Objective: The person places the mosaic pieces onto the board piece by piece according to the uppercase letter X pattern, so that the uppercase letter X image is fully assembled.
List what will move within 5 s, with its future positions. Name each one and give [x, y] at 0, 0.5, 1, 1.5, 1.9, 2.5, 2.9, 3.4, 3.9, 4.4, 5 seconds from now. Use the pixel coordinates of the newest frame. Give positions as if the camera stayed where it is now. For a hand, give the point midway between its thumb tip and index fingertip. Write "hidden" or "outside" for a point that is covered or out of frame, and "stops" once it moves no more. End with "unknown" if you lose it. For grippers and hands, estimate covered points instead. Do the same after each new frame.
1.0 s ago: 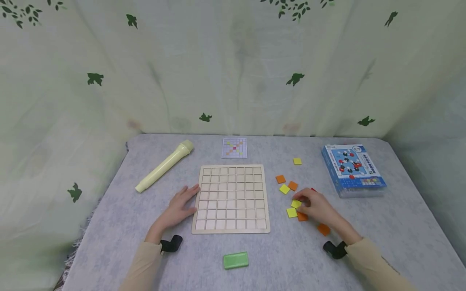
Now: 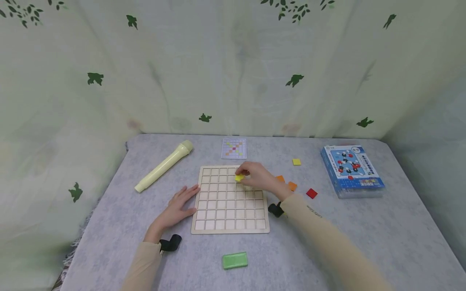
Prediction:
yellow square tile: [240, 178] [214, 179] stops
orange square tile: [280, 179] [280, 179] [280, 179] [280, 179] [275, 178] [249, 178] stops
yellow square tile: [284, 189] [284, 189] [284, 189] [284, 189] [284, 189] [284, 189] [284, 189] [284, 189] [284, 189] [281, 190] [236, 186]
right hand: [232, 178] [208, 178] [221, 173] [273, 178] [268, 178] [244, 178] [243, 177] [278, 180] [278, 191] [271, 192] [228, 187]

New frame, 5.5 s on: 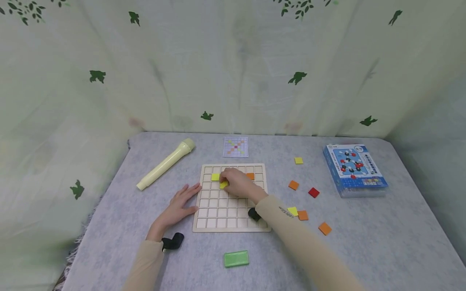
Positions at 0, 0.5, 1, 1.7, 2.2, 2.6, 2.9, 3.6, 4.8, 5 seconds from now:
orange square tile: [293, 185] [288, 184] [284, 183] [241, 185] [242, 184] [242, 184] [242, 184] hidden [241, 186] [241, 186]
red square tile: [314, 192] [314, 192] [314, 192] [314, 192] [314, 192] [314, 192] [312, 192] [238, 190] [232, 193] [232, 193]
right hand: [217, 185] [268, 180] [273, 185] [232, 185] [270, 180] [296, 189] [300, 193] [229, 192] [235, 187] [234, 187]

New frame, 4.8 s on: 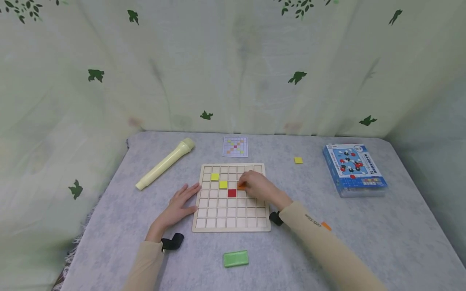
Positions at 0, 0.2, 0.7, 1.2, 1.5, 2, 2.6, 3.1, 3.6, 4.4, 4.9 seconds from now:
yellow square tile: [298, 160] [298, 160] [298, 160] [298, 160] [298, 161] [282, 170] [243, 202] stops
orange square tile: [302, 215] [302, 215] [302, 215] [302, 215] [302, 215] [302, 215] [302, 215] [302, 215] [302, 215] [300, 212] [251, 202]
right hand: [234, 187] [233, 187] [241, 180] [287, 160] [291, 161] [274, 171] [235, 203] [236, 201] [280, 208] [288, 213] [242, 203]

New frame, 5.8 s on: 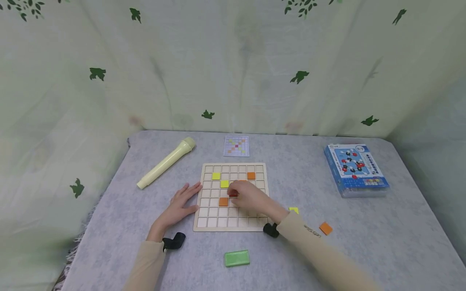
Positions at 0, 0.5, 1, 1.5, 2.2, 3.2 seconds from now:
yellow square tile: [294, 210] [294, 210] [280, 208] [253, 212] stops
orange square tile: [325, 229] [325, 229] [325, 229] [325, 229] [325, 229] [259, 211]
right hand: [225, 198] [280, 208] [271, 210] [245, 213] [305, 223] [250, 214]

